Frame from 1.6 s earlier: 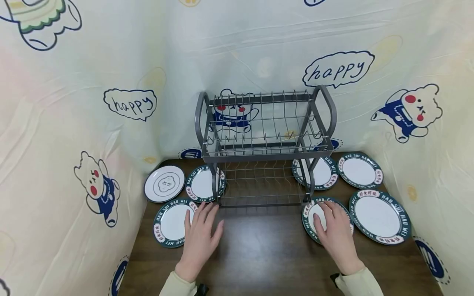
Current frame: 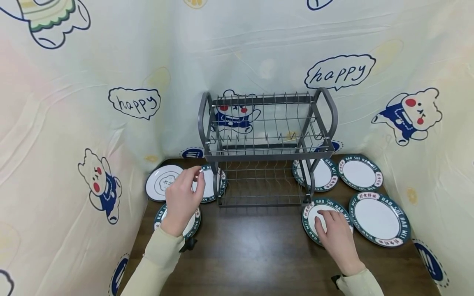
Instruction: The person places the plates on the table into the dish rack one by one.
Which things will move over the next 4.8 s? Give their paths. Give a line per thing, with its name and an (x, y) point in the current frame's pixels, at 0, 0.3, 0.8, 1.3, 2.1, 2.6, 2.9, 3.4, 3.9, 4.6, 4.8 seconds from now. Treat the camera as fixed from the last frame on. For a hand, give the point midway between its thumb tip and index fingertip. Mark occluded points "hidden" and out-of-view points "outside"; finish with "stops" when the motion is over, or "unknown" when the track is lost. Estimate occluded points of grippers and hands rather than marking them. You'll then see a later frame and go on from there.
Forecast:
left hand: (194, 171) (194, 161) (194, 149) (199, 146) (200, 146) (199, 147) (198, 146) (197, 147) (197, 147) (198, 140) (198, 139)
right hand: (313, 217) (314, 219) (318, 220) (321, 223) (325, 226) (332, 231) (337, 234) (343, 242) (343, 248) stops

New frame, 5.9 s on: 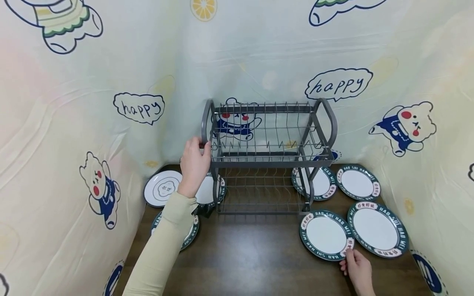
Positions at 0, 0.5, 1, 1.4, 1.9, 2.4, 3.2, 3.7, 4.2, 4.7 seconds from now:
small white plate with green lettered rim: (327, 235) (334, 235) (341, 229) (344, 226) (348, 222) (355, 218) (363, 208) (363, 199) (357, 187) (356, 175)
right hand: (340, 254) (349, 254) (356, 252) (362, 250) (368, 246) (376, 243) (388, 231) (392, 222) (387, 206) (389, 195)

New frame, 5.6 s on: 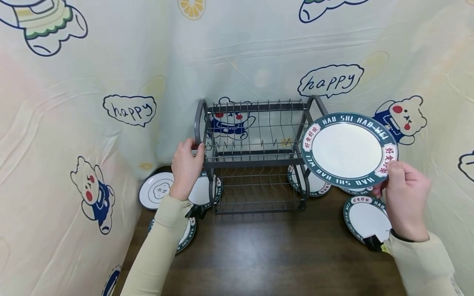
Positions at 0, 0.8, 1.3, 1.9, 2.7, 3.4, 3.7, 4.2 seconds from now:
small white plate with green lettered rim: (348, 150) (344, 133) (339, 125) (339, 115) (337, 107) (324, 107) (318, 109) (314, 111)
right hand: (379, 167) (374, 150) (367, 138) (365, 129) (358, 120) (341, 120) (333, 121) (326, 122)

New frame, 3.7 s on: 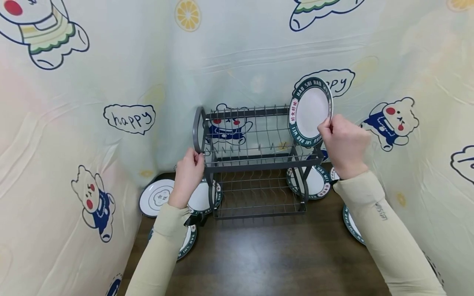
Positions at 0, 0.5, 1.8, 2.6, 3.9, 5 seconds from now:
right hand: (325, 124) (319, 125) (321, 126) (336, 140) (361, 182) (374, 212)

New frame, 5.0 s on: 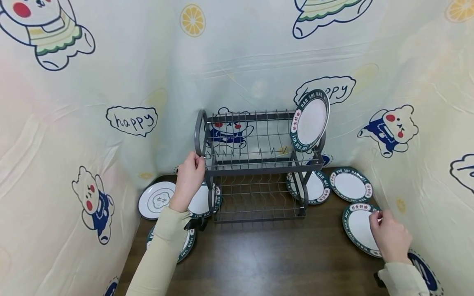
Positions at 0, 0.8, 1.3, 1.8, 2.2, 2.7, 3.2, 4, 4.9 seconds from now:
right hand: (374, 218) (379, 237) (384, 251) (386, 259) (390, 261) (389, 263) (385, 262) (383, 259) (377, 252)

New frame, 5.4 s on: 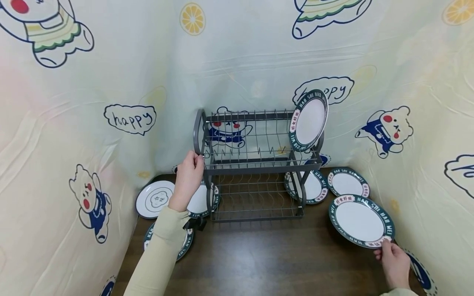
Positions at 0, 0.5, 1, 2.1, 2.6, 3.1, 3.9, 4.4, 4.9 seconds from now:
large white plate with green lettered rim: (361, 221) (360, 214) (361, 209) (365, 201) (368, 201) (368, 200) (371, 181) (372, 166) (365, 150)
right hand: (377, 246) (378, 238) (381, 233) (392, 223) (399, 224) (405, 222) (414, 198) (416, 179) (408, 164)

